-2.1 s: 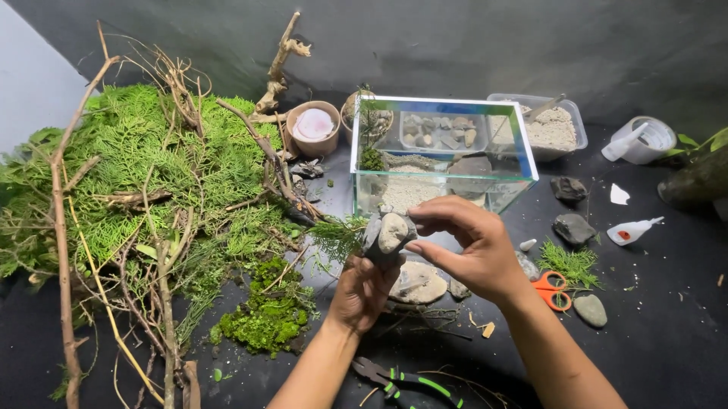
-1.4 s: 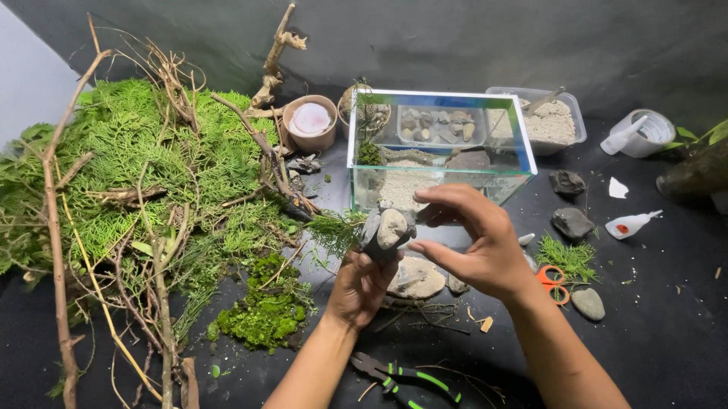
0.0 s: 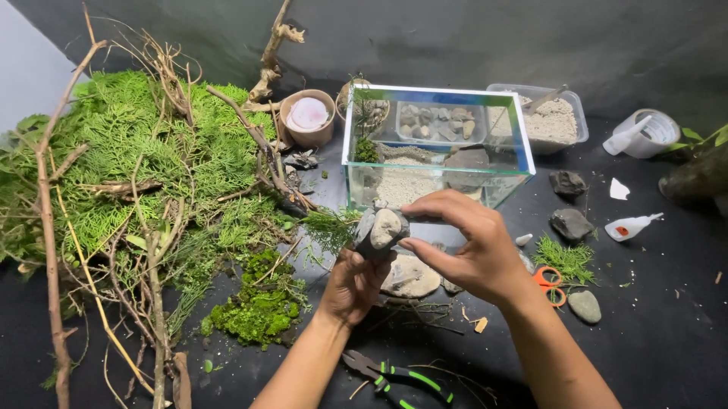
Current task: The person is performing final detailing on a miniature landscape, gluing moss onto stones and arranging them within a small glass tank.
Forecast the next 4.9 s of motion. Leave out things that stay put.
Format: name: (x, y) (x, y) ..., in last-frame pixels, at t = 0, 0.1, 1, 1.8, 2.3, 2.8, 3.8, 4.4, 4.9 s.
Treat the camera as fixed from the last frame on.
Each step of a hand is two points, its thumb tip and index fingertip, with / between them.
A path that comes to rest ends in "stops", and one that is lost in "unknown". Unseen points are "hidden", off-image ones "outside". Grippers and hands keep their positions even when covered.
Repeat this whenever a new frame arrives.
small gray stone chip: (404, 224) (402, 224) (404, 227) (476, 298) stops
left hand: (360, 252)/(378, 227) (362, 250)/(380, 227) (363, 251)/(377, 229) (355, 244)/(374, 220) (358, 243)/(372, 228) (365, 242)/(372, 230) (366, 238)/(325, 199) (372, 249)/(333, 200) (345, 242)/(344, 227)
right hand: (407, 241)/(403, 213) (405, 240)/(403, 213) (407, 239)/(403, 212) (475, 311)/(473, 288) (446, 277)/(445, 242) (394, 236)/(395, 193) (390, 237)/(395, 216) (396, 236)/(399, 213) (421, 269)/(415, 251)

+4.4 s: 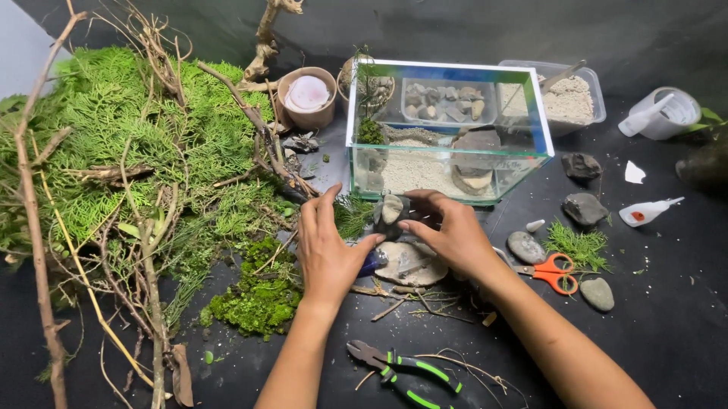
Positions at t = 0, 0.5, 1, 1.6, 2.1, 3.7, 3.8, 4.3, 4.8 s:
blue lighter: (372, 262) (372, 262) (368, 260) (412, 237) (435, 270) stops
short translucent glue stick: (414, 267) (414, 267) (413, 271) (491, 233) (479, 255) (470, 261) (470, 261) (467, 262) (463, 259)
left hand: (378, 237)/(336, 185) (349, 230)/(348, 213) (362, 276)/(358, 257) (426, 247)/(425, 247) (433, 246)/(430, 287) (419, 248)/(433, 287) stops
right hand: (402, 223)/(405, 198) (429, 258)/(423, 239) (417, 275)/(415, 264) (499, 226)/(495, 219) (489, 267)/(493, 255) (483, 270)/(485, 269) (483, 269)/(485, 268) (482, 266)/(483, 260) (481, 263)/(481, 257)

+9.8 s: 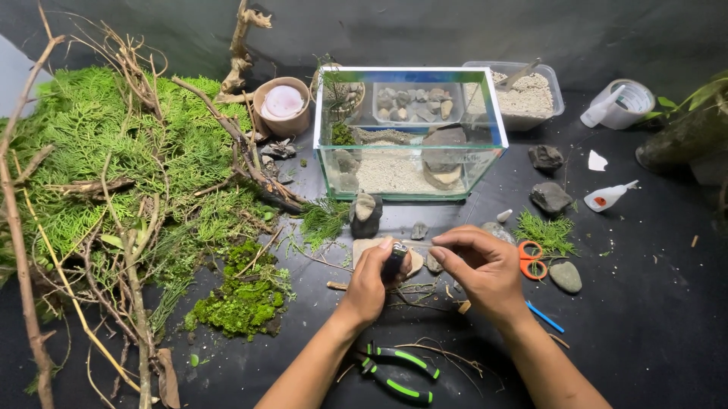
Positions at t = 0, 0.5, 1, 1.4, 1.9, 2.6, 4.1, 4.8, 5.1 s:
blue lighter: (394, 259) (395, 260) (395, 260) (314, 212) (334, 211) stops
short translucent glue stick: (417, 244) (418, 245) (421, 246) (429, 209) (382, 200) (383, 204) (382, 207) (389, 209) (432, 208)
left hand: (390, 239)/(404, 273) (392, 238)/(404, 274) (387, 239)/(403, 273) (355, 225)/(330, 219) (363, 230)/(334, 206) stops
right hand: (432, 252)/(436, 241) (430, 252)/(430, 246) (440, 244)/(434, 249) (439, 216)/(439, 205) (392, 201)/(391, 196) (389, 207)/(390, 203) (386, 208)/(388, 206) (398, 198)/(406, 220) (439, 193)/(433, 206)

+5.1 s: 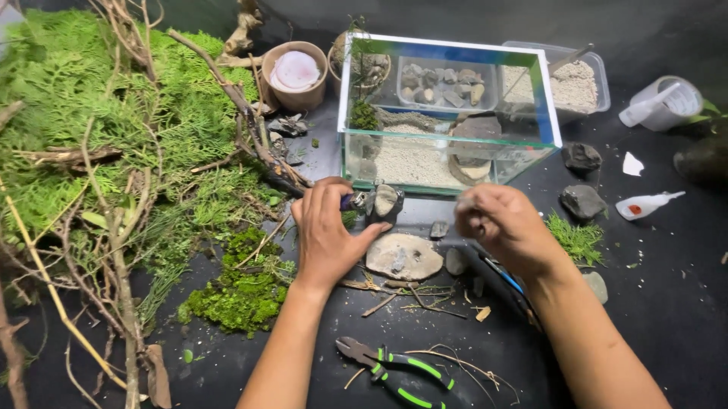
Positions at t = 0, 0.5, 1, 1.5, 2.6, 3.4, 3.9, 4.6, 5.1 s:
short translucent glue stick: (464, 207) (435, 271) (425, 273) stops
small gray stone chip: (478, 285) (478, 285) (478, 285) (478, 285) (409, 193) (404, 194) stops
right hand: (476, 191)/(467, 205) (441, 275)/(451, 275) (456, 270)/(458, 264) (487, 302)/(487, 271) (410, 206)/(412, 187) (402, 208)/(409, 188) (404, 201)/(408, 191) (398, 200)/(405, 195) (403, 197)/(408, 191)

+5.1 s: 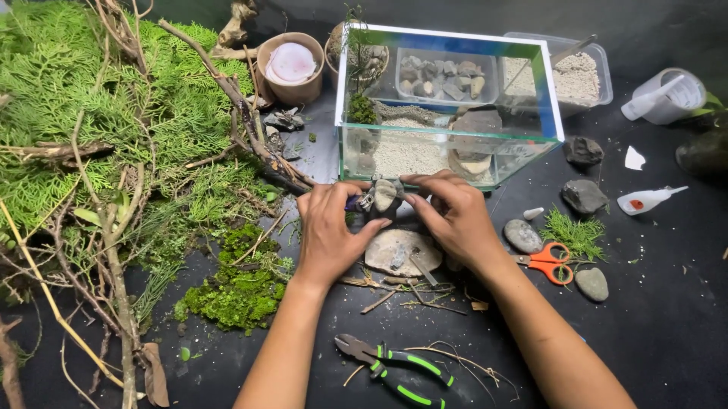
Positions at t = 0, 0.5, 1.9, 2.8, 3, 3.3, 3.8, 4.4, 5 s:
blue lighter: (358, 203) (359, 203) (359, 204) (358, 203) (357, 203) (357, 203) (359, 203) (359, 203) (320, 190)
left hand: (388, 222)/(362, 199) (389, 223)/(363, 199) (389, 225)/(363, 201) (390, 226)/(363, 200) (391, 225)/(360, 201) (390, 225)/(362, 201) (389, 226)/(363, 201) (389, 225)/(363, 200) (340, 216)/(336, 198)
right hand: (402, 193)/(407, 187) (403, 192)/(404, 185) (401, 192)/(404, 185) (414, 183)/(419, 195) (408, 193)/(417, 199) stops

